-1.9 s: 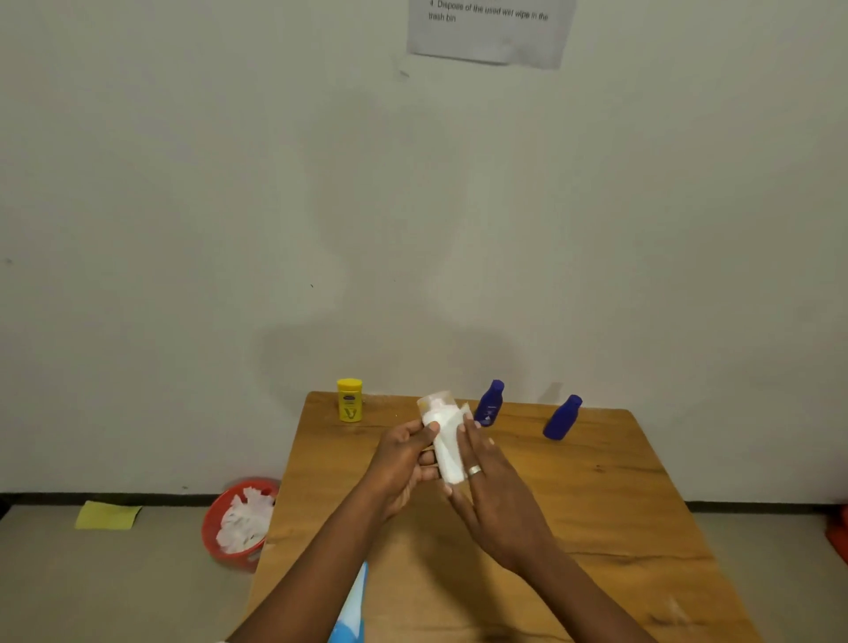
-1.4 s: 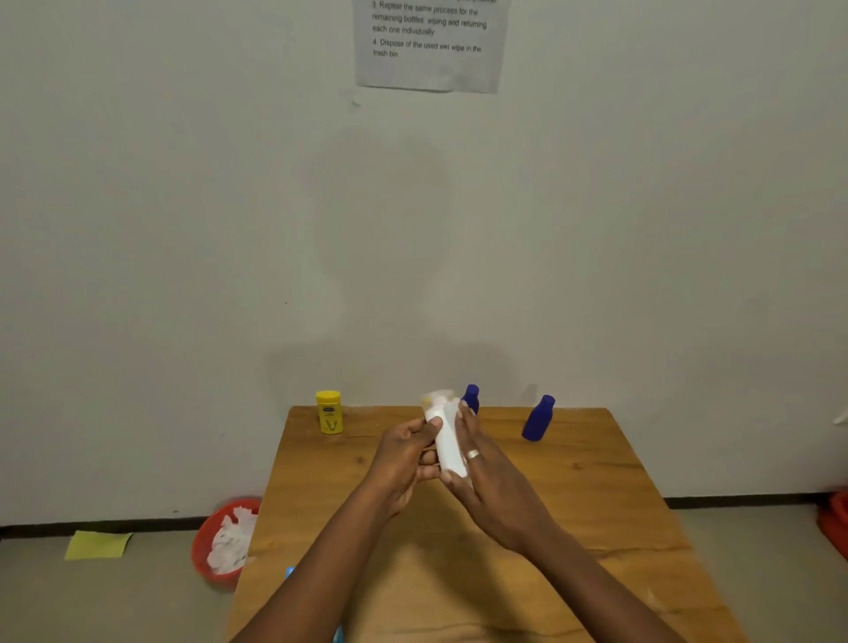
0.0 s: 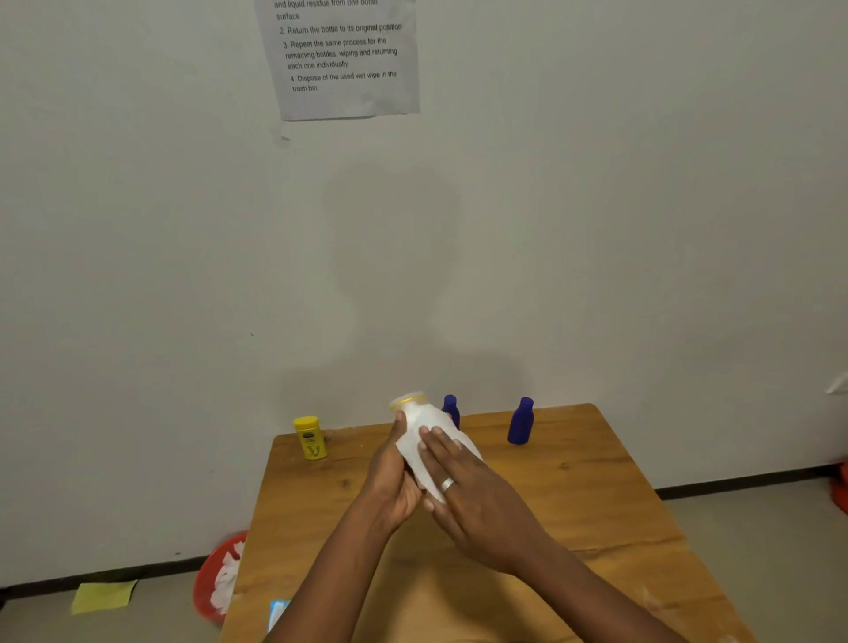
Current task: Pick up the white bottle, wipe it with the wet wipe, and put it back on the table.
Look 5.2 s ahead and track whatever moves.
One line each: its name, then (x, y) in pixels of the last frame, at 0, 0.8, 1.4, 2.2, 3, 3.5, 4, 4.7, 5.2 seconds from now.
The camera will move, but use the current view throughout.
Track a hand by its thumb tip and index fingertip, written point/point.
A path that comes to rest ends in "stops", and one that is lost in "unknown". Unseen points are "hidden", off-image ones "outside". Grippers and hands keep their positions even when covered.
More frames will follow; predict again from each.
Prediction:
white bottle with pale pink cap: (419, 427) (436, 403) (431, 409) (423, 428) (442, 441) (406, 433) (377, 441) (384, 438) (378, 413)
white wet wipe: (437, 444) (451, 469) (467, 487) (406, 381) (454, 391) (444, 449) (429, 464) (407, 452) (396, 427)
left hand: (404, 409)/(438, 425) (455, 410)/(446, 392) (452, 410)/(435, 391) (452, 436)/(413, 407) (449, 422)/(441, 393) (405, 426)/(404, 401) (377, 436)/(369, 409) (383, 444)/(377, 426) (375, 421)/(370, 407)
right hand: (426, 495)/(425, 436) (452, 436)/(447, 432) (470, 453)/(462, 450) (418, 396)/(419, 400) (446, 388)/(442, 386) (434, 419)/(432, 424) (418, 435)/(425, 445) (394, 439)/(404, 443) (388, 415)/(395, 422)

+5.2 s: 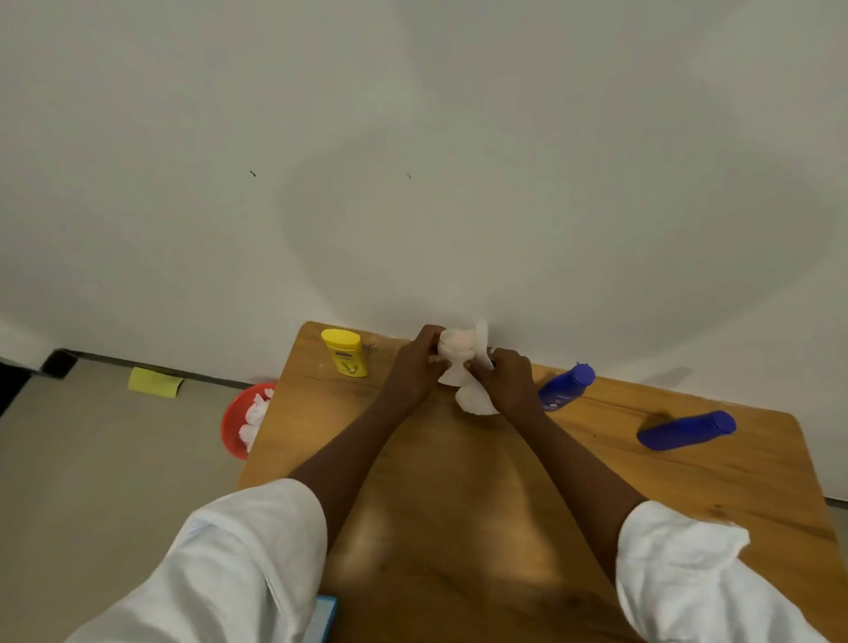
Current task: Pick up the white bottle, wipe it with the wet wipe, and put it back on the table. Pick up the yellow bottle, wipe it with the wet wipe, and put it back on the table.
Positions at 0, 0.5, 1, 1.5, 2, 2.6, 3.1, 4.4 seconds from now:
yellow lotion bottle: (346, 353) (346, 353) (346, 353) (357, 351) (435, 523) (448, 598) outside outside
white wet wipe: (477, 382) (473, 397) (491, 408) (508, 490) (539, 624) outside outside outside
left hand: (448, 363)/(445, 338) (448, 370)/(448, 348) (411, 415)/(407, 417) (361, 358)/(351, 329) (400, 488)/(421, 502) (441, 625)/(489, 633) outside outside
right hand: (470, 360)/(478, 371) (467, 379)/(476, 388) (499, 395)/(497, 408) (515, 475)/(509, 490) (575, 608)/(555, 576) outside/(467, 632) outside outside

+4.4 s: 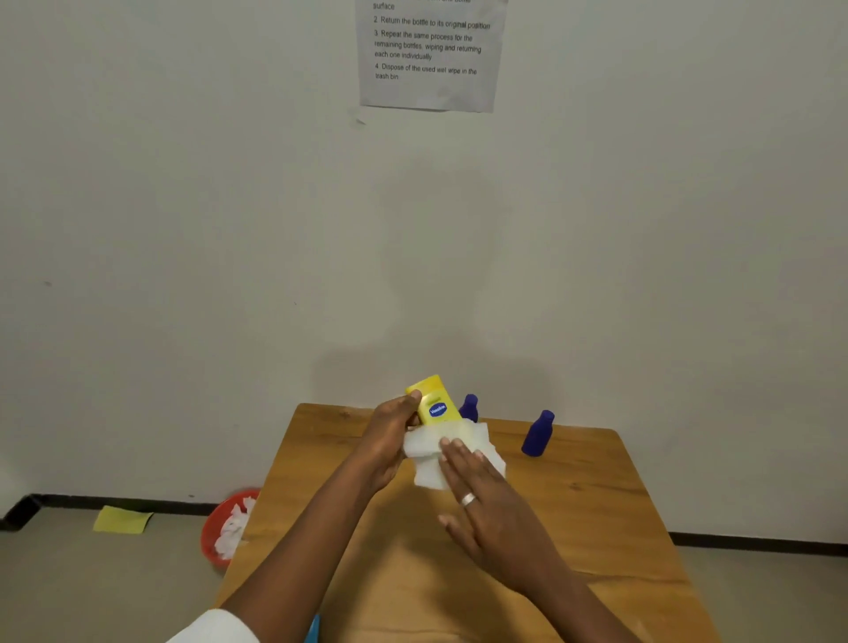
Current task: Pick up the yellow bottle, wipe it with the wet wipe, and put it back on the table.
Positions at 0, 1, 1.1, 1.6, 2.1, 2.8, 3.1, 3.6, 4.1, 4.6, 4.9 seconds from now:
yellow lotion bottle: (441, 414) (421, 432) (420, 424) (445, 407) (449, 422) (446, 456) (442, 460) (444, 448) (431, 437) (447, 439) (441, 453)
white wet wipe: (450, 451) (431, 406) (435, 396) (460, 442) (450, 487) (479, 382) (447, 408) (473, 406) (455, 493) (472, 459) (471, 497)
left hand: (422, 392)/(427, 410) (408, 377)/(438, 388) (416, 374)/(450, 393) (451, 374)/(442, 382) (478, 411)/(443, 394) (458, 442)/(456, 426) (459, 440)/(457, 428) (449, 418)/(456, 416) (429, 403)/(438, 405) (444, 409)/(451, 407) (441, 440)/(441, 430)
right hand: (438, 507)/(443, 446) (425, 454)/(441, 400) (415, 444)/(434, 389) (470, 439)/(465, 426) (464, 453)/(455, 453) (481, 408)/(473, 405) (470, 421)/(463, 390) (481, 407)/(462, 405) (457, 469)/(444, 476) (461, 455)/(457, 450) (459, 487)/(458, 482)

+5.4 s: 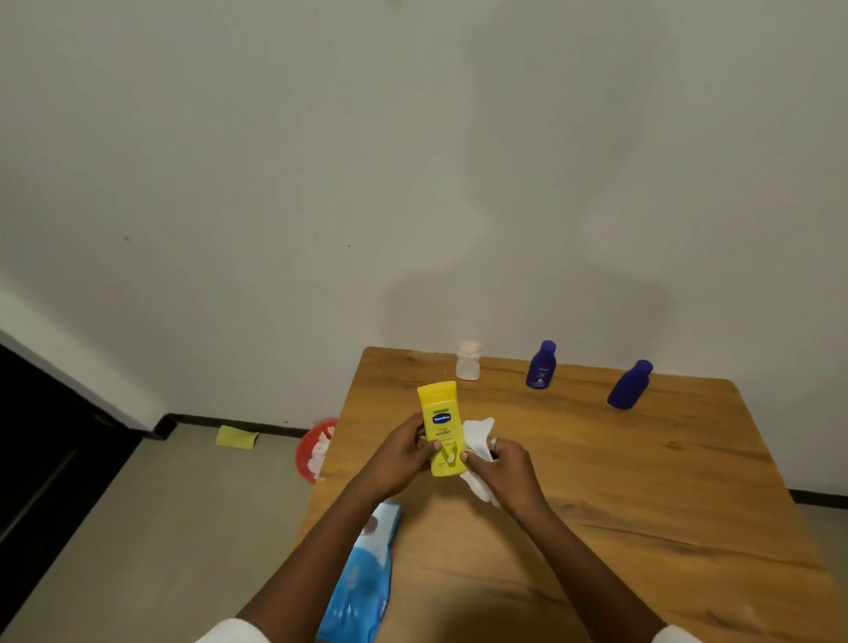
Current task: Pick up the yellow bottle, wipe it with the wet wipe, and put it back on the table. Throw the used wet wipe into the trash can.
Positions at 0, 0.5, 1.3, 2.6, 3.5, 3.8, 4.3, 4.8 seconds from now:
yellow lotion bottle: (443, 428) (395, 351) (403, 351) (402, 351) (402, 351) (402, 351) hidden hidden
white wet wipe: (478, 455) (414, 364) (417, 371) (307, 486) (194, 467) (238, 461) (311, 452) (322, 463)
left hand: (438, 442)/(441, 422) (390, 360)/(389, 344) (396, 360)/(397, 352) (304, 492)/(325, 477) (194, 463)/(204, 458) (231, 458)/(237, 455) (303, 456)/(306, 453) (312, 462)/(317, 460)
right hand: (460, 454)/(485, 474) (407, 362)/(417, 366) (418, 368)/(421, 371) (323, 481)/(313, 478) (183, 471)/(191, 449) (239, 461)/(237, 458) (313, 456)/(318, 456) (328, 458)/(333, 457)

